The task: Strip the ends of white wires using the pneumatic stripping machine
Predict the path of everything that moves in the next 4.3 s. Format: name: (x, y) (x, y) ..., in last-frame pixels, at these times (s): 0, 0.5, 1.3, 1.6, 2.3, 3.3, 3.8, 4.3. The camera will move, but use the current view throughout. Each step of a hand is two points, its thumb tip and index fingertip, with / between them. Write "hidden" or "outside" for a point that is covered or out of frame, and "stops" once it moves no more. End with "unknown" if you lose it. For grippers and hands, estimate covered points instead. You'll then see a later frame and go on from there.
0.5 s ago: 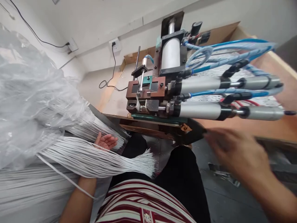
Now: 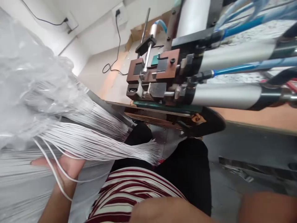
thick bundle of white wires: (90, 144) (94, 112) (112, 109) (107, 113) (97, 118) (98, 117) (98, 116) (94, 122)
thick bundle of white wires: hidden hidden hidden hidden hidden (23, 171) (34, 167) (69, 164)
clear plastic wire bag: hidden hidden hidden hidden hidden (10, 170) (24, 166) (59, 162)
left hand: (38, 161)/(76, 132) (102, 109)/(100, 99) (73, 150)/(71, 140) (75, 146)/(81, 140) (64, 215)/outside (76, 150)/(72, 152) (65, 132)/(56, 131) (70, 179)/(81, 160)

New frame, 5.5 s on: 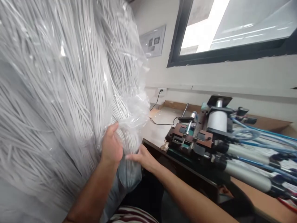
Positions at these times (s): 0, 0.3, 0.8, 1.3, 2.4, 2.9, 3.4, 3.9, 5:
thick bundle of white wires: (126, 152) (125, 148) (131, 160) (135, 158) (148, 155) (165, 179) (165, 203) (169, 148) (176, 143)
clear plastic wire bag: (124, 142) (123, 133) (127, 132) hidden (112, 117) stops
right hand: (129, 148)/(128, 129) (123, 121)/(121, 117) (142, 146)/(142, 134) unknown

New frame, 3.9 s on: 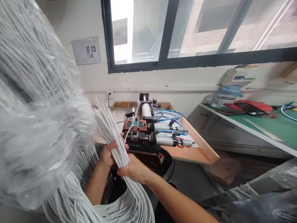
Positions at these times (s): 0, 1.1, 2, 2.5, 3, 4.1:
thick bundle of white wires: (119, 152) (120, 149) (118, 144) (118, 141) (114, 141) (118, 140)
small bunch of white wires: hidden hidden (135, 140) (135, 137) (145, 143) (145, 140)
left hand: (116, 142)/(120, 138) (127, 153)/(126, 150) unknown
right hand: (120, 175)/(122, 170) (132, 158)/(126, 150) (135, 138)/(132, 141) (132, 137)/(128, 141) (133, 141)/(131, 148) (134, 142)/(134, 149)

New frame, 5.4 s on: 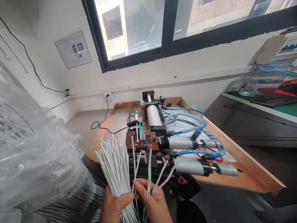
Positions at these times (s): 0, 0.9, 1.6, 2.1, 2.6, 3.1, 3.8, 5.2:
small bunch of white wires: (154, 180) (146, 173) (154, 168) (160, 176) (153, 173) (153, 169) (158, 175) (157, 168)
right hand: (135, 181)/(133, 184) (133, 183)/(131, 183) (139, 167)/(137, 175) (140, 177)/(139, 186) (135, 178)/(135, 185) (136, 175)/(135, 180) (137, 180)/(134, 187) (141, 169)/(140, 173)

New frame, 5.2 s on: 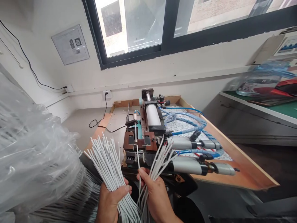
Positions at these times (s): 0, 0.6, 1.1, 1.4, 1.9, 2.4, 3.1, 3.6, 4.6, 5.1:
thick bundle of white wires: (110, 172) (106, 171) (103, 187) (95, 187) (102, 180) (97, 180) (107, 193) (106, 182) (112, 174) (106, 171)
small bunch of white wires: (157, 167) (153, 164) (153, 217) outside outside outside outside outside (175, 200) (175, 200)
small bunch of white wires: hidden hidden hidden hidden hidden hidden hidden hidden (126, 171) (138, 165)
left hand: (129, 185)/(126, 181) (123, 186)/(121, 180) (121, 213)/(121, 209) (113, 206)/(114, 202) (119, 203)/(121, 200) (113, 208)/(114, 205) (123, 222)/(123, 213) (122, 196)/(122, 191) (128, 188)/(126, 186) (124, 181)/(121, 182)
right hand: (140, 169)/(139, 172) (140, 169)/(138, 177) outside outside outside outside outside (167, 218)/(172, 213) (130, 189)/(126, 191) (139, 171)/(138, 182)

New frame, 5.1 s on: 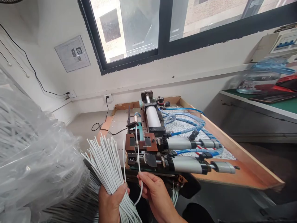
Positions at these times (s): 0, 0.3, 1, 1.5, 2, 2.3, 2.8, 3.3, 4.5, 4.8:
thick bundle of white wires: (109, 172) (112, 173) (116, 174) (116, 173) (115, 170) (119, 172) (116, 170) (115, 172) (116, 170) (119, 171)
small bunch of white wires: (139, 166) (138, 165) (156, 173) (153, 170) (155, 165) (142, 168) (154, 168) (155, 171) (155, 165) (149, 169)
left hand: (126, 182)/(124, 183) (129, 185)/(125, 184) (131, 187)/(127, 186) (132, 188)/(130, 185) (130, 183)/(127, 182) (135, 188)/(133, 181) (132, 186)/(130, 184) (132, 187)/(130, 184) (132, 184)/(129, 181) (135, 188)/(134, 182)
right hand: (140, 172)/(140, 182) (137, 171)/(134, 176) (139, 172)/(141, 184) (138, 174)/(138, 181) (140, 165)/(139, 171) (134, 173)/(134, 181) (139, 174)/(138, 181) (139, 175)/(138, 181) (139, 169)/(137, 175) (135, 177)/(136, 184)

